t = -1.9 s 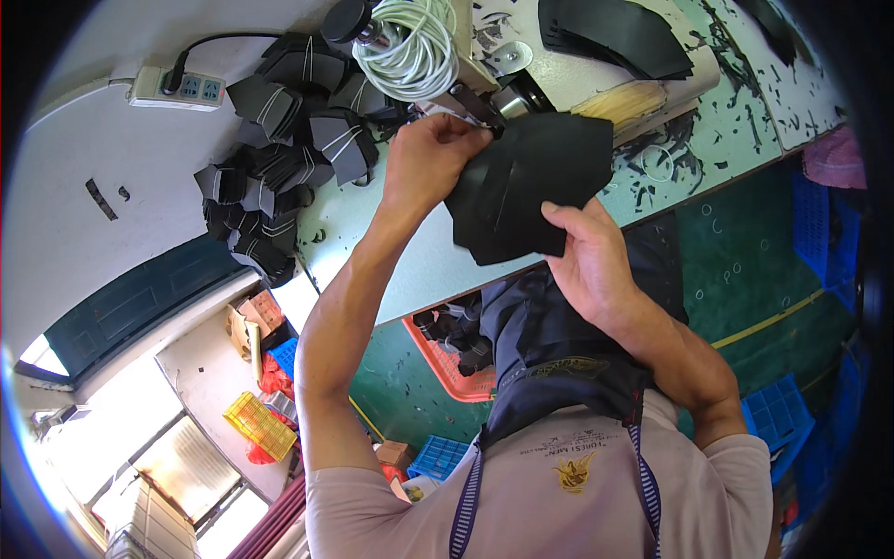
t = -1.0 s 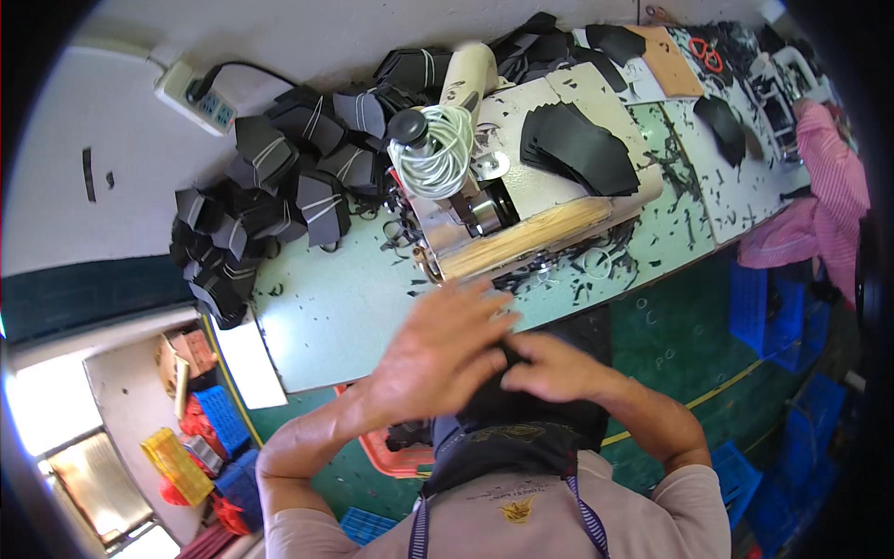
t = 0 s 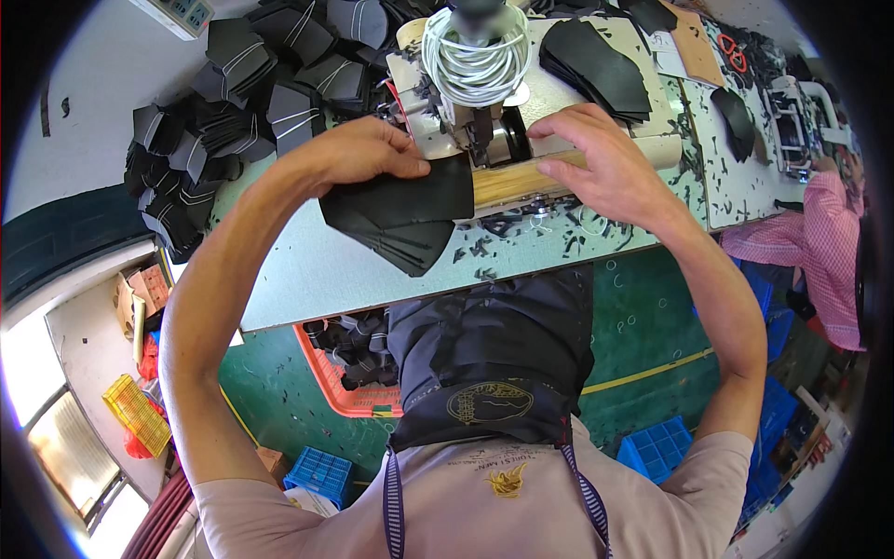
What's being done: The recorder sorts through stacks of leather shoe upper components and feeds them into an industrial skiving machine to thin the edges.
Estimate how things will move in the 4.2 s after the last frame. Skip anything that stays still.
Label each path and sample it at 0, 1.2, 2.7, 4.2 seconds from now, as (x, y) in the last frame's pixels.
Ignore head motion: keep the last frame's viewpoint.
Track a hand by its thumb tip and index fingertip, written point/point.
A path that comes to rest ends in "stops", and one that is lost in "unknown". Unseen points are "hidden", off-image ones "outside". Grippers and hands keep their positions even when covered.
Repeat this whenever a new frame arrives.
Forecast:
stack of black leather pieces: (401, 212) (407, 207) (419, 209) (568, 247)
left hand: (431, 175)/(428, 175) (430, 173)/(430, 164) (440, 179)/(436, 169) (535, 199)/(552, 207)
right hand: (547, 164)/(541, 130) (571, 171)/(556, 147) (559, 168)/(535, 140) (618, 222)/(571, 225)

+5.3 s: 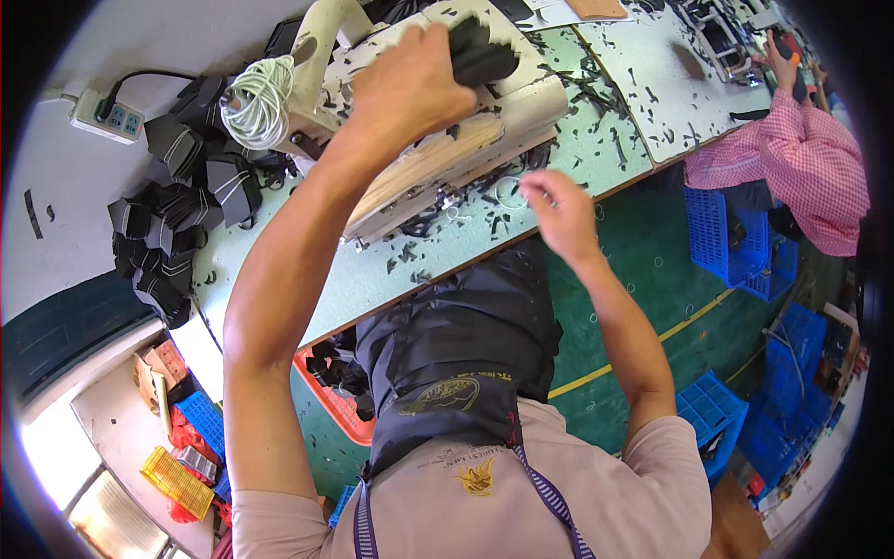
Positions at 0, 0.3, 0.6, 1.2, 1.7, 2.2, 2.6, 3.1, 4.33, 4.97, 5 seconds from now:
stack of black leather pieces: (472, 53) (469, 124) (421, 286) (272, 310) (342, 335) hidden hidden hidden hidden hidden hidden
fanned pile of black leather pieces: (483, 61) (485, 102) (444, 254) (275, 289) (344, 324) hidden hidden hidden hidden hidden hidden
bundle of dark grey leather pieces: (233, 187) (233, 187) (233, 187) (233, 187) (233, 187) (233, 187) (248, 202) (316, 321) (339, 354) (374, 318) (369, 316)
white rubber band: (511, 193) (506, 194) (468, 293) (314, 306) (329, 364) hidden hidden hidden hidden hidden hidden
white rubber band: (233, 184) (233, 184) (233, 184) (233, 184) (233, 184) (233, 184) (252, 197) (317, 330) (343, 324) (419, 247) (425, 242)
left hand: (456, 91)/(434, 38) (456, 153)/(446, 100) (397, 325)/(431, 259) (282, 356)/(302, 290) (349, 366)/(326, 333) (243, 216)/(218, 213) (258, 203)/(248, 194) (326, 345)/(305, 311) (341, 349)/(362, 312) (375, 331)/(401, 302) (368, 328)/(394, 301)
right hand: (528, 187)/(528, 179) (513, 210)/(513, 205) (445, 263)/(418, 232) (422, 313)/(426, 311) (350, 408)/(320, 374) (392, 327)/(390, 312) (378, 331)/(378, 326) (340, 315)/(341, 273) (390, 309)/(417, 319) (432, 249)/(428, 240) (435, 245)/(433, 236)

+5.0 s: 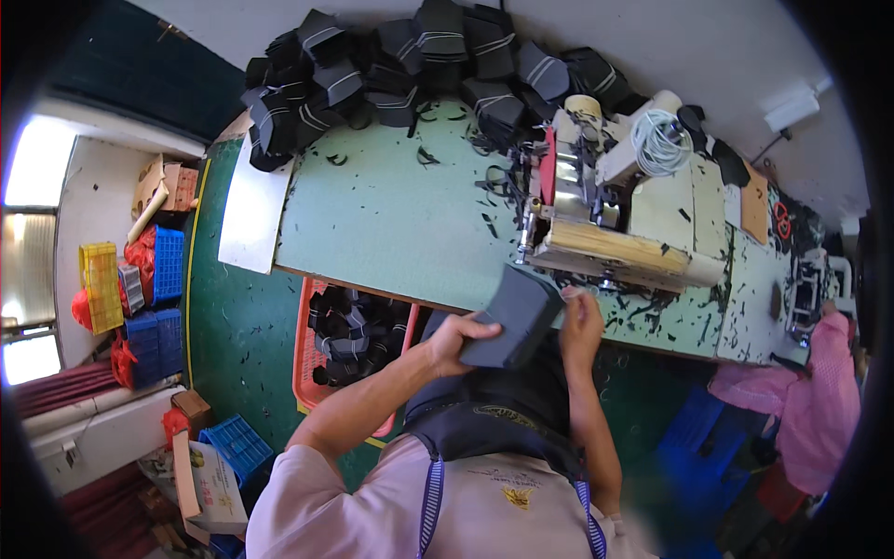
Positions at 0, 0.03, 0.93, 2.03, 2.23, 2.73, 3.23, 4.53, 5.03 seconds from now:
bundle of dark grey leather pieces: (513, 317) (508, 312) (426, 253) (368, 247) (357, 242) (359, 246) (350, 248) (358, 233) (359, 232)
black leather piece: hidden hidden hidden hidden (391, 253) (399, 248) (428, 220) (400, 201) (400, 201)
left hand: (495, 327)/(516, 320) (488, 320)/(511, 314) (441, 269)/(435, 250) (374, 274)/(401, 254) (372, 284)/(395, 252) (361, 287)/(391, 255) (358, 289)/(384, 251) (394, 298)/(396, 254) (399, 301)/(400, 256)
right hand: (566, 300)/(568, 291) (565, 298)/(568, 291) (437, 246)/(450, 249) (401, 264)/(419, 243) (405, 269)/(423, 251) (428, 261)/(432, 245) (453, 228)/(461, 208) (398, 270)/(411, 237) (398, 274)/(413, 238)

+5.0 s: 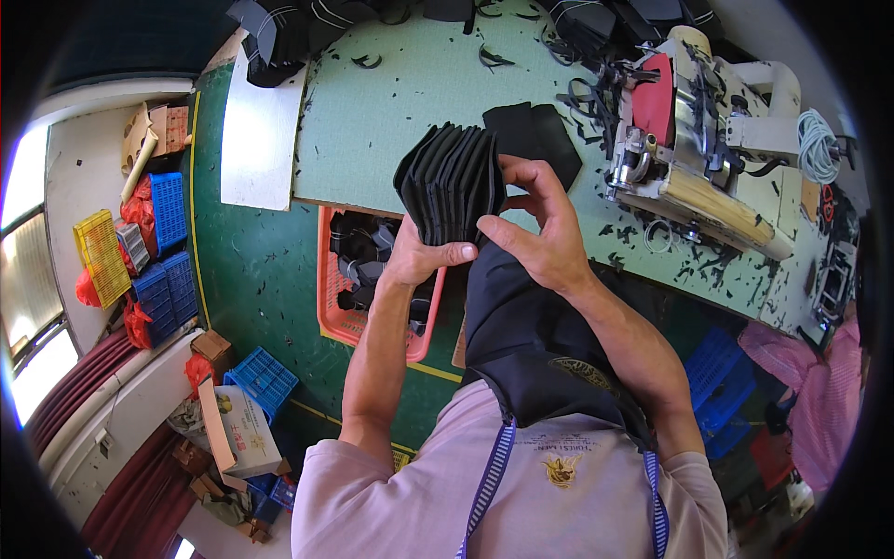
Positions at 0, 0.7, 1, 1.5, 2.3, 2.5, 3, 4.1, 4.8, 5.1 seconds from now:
bundle of dark grey leather pieces: (448, 179) (437, 181) (435, 180) (454, 187) (516, 172) (529, 174) (548, 171) (511, 177) (388, 184) (414, 181)
small batch of black leather pieces: hidden (503, 189) (548, 172) (528, 142) (625, 208) (606, 227) (675, 245) hidden hidden hidden
left hand: (479, 255)/(468, 191) (470, 247)/(465, 189) (465, 242)/(467, 177) (486, 251)/(474, 189) (536, 224)/(534, 178) (563, 237)/(560, 189) (567, 229)/(559, 168) (549, 257)/(533, 192) (427, 217)/(412, 180) (452, 221)/(441, 184)
right hand: (484, 225)/(500, 174) (508, 208)/(511, 172) (570, 158)/(559, 145) (533, 171)/(569, 133) (621, 234)/(636, 196) (607, 255)/(619, 211) (667, 277)/(690, 234) (543, 226)/(564, 181) (459, 148)/(483, 128) (449, 182)/(453, 169)

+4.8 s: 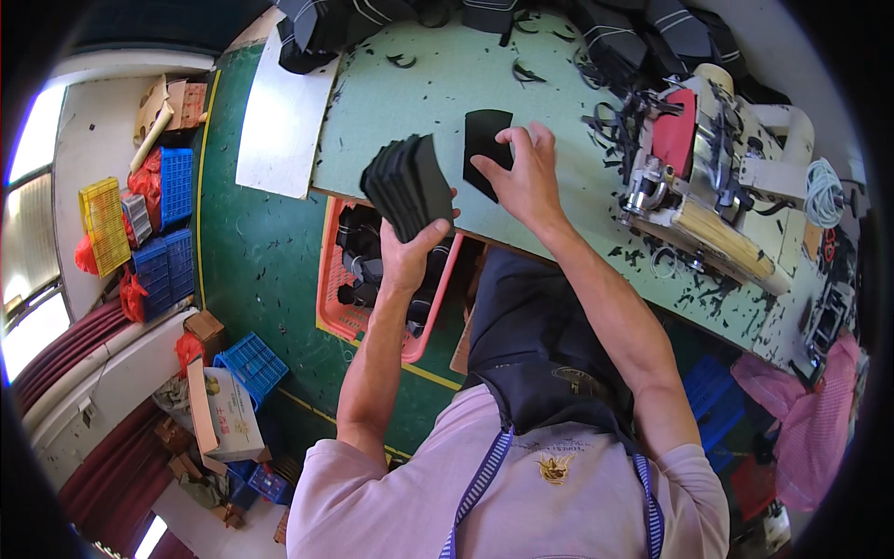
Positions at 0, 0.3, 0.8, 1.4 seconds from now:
bundle of dark grey leather pieces: (409, 186) (436, 185) (460, 181) (434, 187)
left hand: (445, 222)/(433, 185) (470, 228)/(460, 191) (459, 218)/(479, 175) (472, 231)/(445, 192)
right hand: (481, 158)/(506, 142) (471, 191)/(475, 178) (534, 174)/(558, 146) (450, 205)/(469, 172)

